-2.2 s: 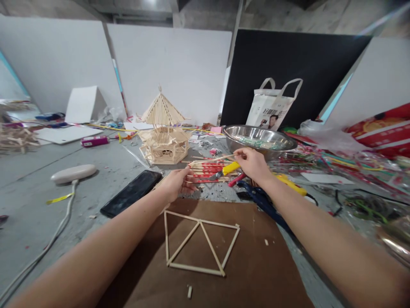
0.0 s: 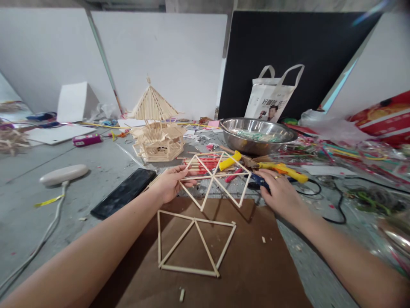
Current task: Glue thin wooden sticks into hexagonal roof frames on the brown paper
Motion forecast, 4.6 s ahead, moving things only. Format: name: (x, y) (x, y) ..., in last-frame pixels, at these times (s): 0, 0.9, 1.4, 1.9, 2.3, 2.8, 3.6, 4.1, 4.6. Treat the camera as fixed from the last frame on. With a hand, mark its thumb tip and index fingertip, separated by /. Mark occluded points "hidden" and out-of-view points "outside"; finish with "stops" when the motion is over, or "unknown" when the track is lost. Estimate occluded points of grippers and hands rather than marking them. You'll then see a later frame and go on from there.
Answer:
hexagonal wooden stick frame: (213, 176) (214, 189) (214, 189) (214, 189) (214, 187) (233, 184) (251, 182) (235, 233) (241, 247)
short thin wooden stick: hidden hidden hidden (164, 176) (181, 173) (194, 166) (197, 168) (197, 171) (201, 182)
left hand: (189, 172)/(191, 169) (179, 168)/(180, 169) (168, 188)/(166, 189) (157, 183)/(156, 187) (183, 180)/(181, 182) (198, 179)/(197, 171) (200, 170)/(202, 179) (198, 169)/(200, 181) (202, 186)/(200, 190)
right hand: (263, 185)/(254, 173) (256, 188)/(250, 187) (260, 186)/(253, 184) (250, 197)/(239, 193) (247, 202)/(240, 199) (272, 182)/(266, 176) (270, 171)/(270, 175) (244, 200)/(241, 205) (244, 207)/(241, 212)

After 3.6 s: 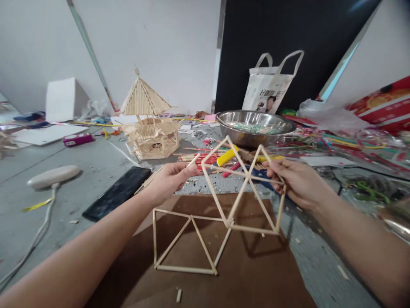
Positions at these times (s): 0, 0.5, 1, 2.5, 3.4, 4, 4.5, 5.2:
hexagonal wooden stick frame: (249, 176) (234, 229) (240, 243) (227, 234) stops
short thin wooden stick: (191, 163) (192, 167) (197, 178) (205, 192) stops
left hand: (194, 166)/(198, 176) (193, 165)/(195, 178) (197, 182)/(196, 187) (212, 192)/(209, 194) (214, 191)/(210, 197) (212, 192)/(209, 197) (211, 191)/(208, 198) (212, 194)/(208, 199)
right hand: (269, 164)/(268, 169) (241, 195)/(238, 200) (242, 202)/(239, 207) (234, 197)/(232, 202) stops

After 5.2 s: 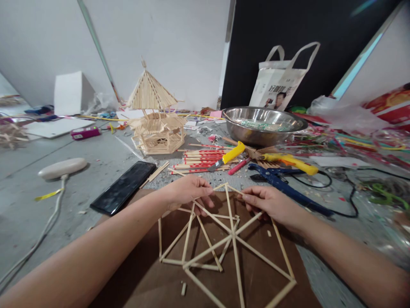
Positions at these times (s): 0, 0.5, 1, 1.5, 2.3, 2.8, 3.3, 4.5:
left hand: (219, 191)/(214, 196) (219, 192)/(213, 196) (219, 192)/(214, 195) (219, 194)/(212, 195) (218, 192)/(213, 195) (215, 196)/(210, 200) (215, 198)/(210, 202) (214, 186)/(208, 190)

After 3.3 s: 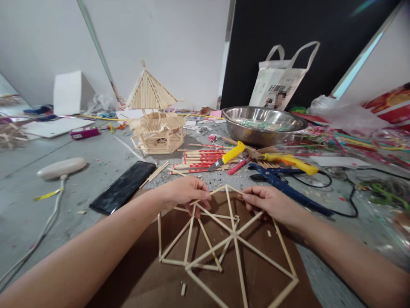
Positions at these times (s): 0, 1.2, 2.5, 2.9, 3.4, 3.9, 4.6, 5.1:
hexagonal wooden stick frame: (234, 235) (234, 235) (235, 237) (237, 239) (240, 240) (245, 242) (237, 228) (237, 228)
short thin wooden stick: (208, 194) (207, 187) (210, 194) (211, 195) (211, 196) (212, 190) (208, 174) (210, 173)
blue pipe cutter: (271, 175) (271, 175) (271, 175) (271, 175) (271, 175) (271, 175) (273, 175) (296, 148)
left hand: (214, 198)/(210, 202) (214, 186)/(208, 190) (219, 195)/(216, 198) (218, 196)/(216, 201) (217, 198)/(225, 189) (217, 190)/(221, 188) (213, 174)/(214, 175) (213, 173)/(214, 175)
right hand: (242, 196)/(239, 200) (241, 195)/(239, 201) (241, 196)/(238, 201) (242, 197)/(237, 200) (241, 196)/(238, 201) (242, 195)/(239, 199) (283, 189)/(285, 185) (287, 165)/(288, 159)

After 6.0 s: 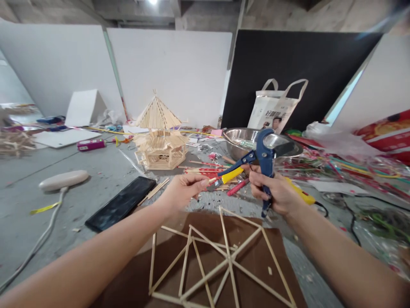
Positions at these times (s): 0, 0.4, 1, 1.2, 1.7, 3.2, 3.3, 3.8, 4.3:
short thin wooden stick: (208, 182) (219, 182) (221, 198) (226, 204) (213, 178) (218, 186) stops
blue pipe cutter: (264, 158) (266, 162) (275, 162) (280, 165) (252, 176) (236, 192) stops
left hand: (210, 181)/(211, 184) (224, 183)/(223, 185) (229, 197)/(228, 200) (233, 205)/(232, 207) (217, 175)/(218, 182) (226, 187)/(221, 196) (226, 187)/(221, 196) (227, 188)/(227, 195) (226, 190)/(229, 195)
right hand: (253, 173)/(247, 170) (253, 186)/(248, 178) (266, 194)/(254, 172) (268, 194)/(248, 181) (253, 189)/(249, 172) (243, 205)/(234, 190) (243, 206)/(235, 191) (242, 206)/(236, 195) (240, 206)/(231, 193)

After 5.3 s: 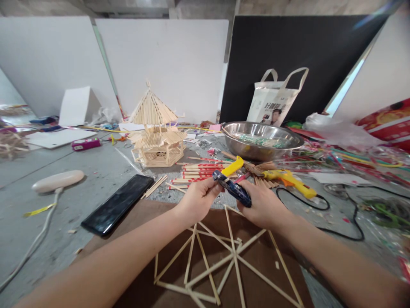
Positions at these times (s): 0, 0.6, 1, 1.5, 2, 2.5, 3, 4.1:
blue pipe cutter: (234, 188) (234, 189) (234, 191) (232, 187) (233, 189) (235, 190) (234, 192) (238, 180)
left hand: (224, 187)/(227, 192) (223, 187)/(220, 197) (222, 190)/(219, 200) (221, 185)/(226, 187) (225, 186)/(220, 195) (223, 190)/(221, 200) (223, 190)/(220, 200) (222, 183)/(221, 194)
right hand: (241, 201)/(236, 191) (241, 202)/(232, 188) (241, 205)/(235, 194) (240, 200)/(233, 190) (241, 202)/(230, 185) (241, 203)/(230, 183) (242, 205)/(234, 194) (242, 192)/(242, 186)

